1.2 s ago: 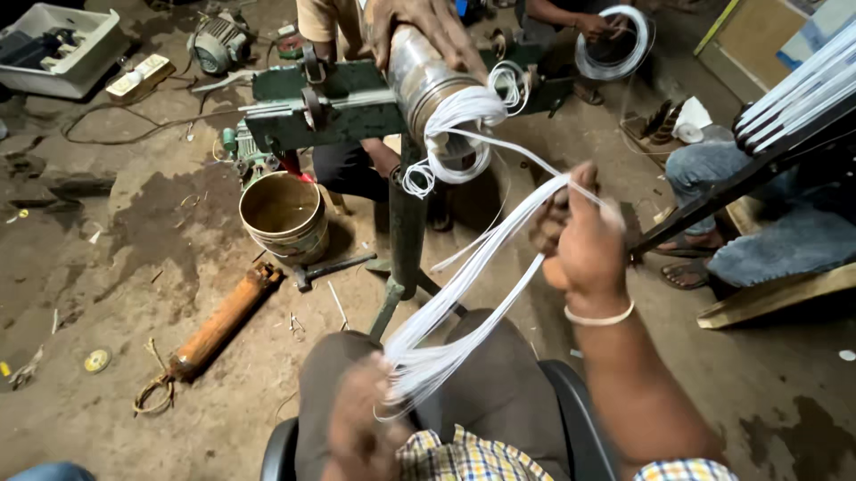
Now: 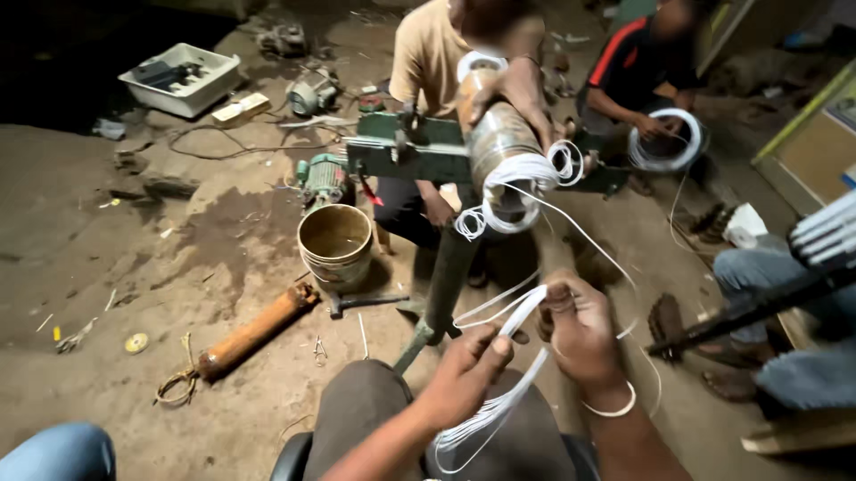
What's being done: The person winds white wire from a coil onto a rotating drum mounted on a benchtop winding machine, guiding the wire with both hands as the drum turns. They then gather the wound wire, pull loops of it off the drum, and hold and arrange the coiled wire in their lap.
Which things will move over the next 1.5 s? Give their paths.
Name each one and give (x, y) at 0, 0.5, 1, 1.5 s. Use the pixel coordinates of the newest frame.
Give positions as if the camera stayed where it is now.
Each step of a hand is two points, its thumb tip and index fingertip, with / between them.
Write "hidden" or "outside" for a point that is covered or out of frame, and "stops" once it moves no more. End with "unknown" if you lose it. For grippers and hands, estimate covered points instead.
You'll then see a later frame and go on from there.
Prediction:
long looped bundle of white wire: (508, 350) (475, 348) (489, 344) (484, 359)
left hand: (507, 347)/(520, 348) (464, 363)/(466, 382) (447, 389)/(449, 401) (435, 387)/(427, 330)
right hand: (549, 289)/(540, 311) (553, 271)/(537, 298) (570, 274)/(554, 291) (539, 306)/(525, 319)

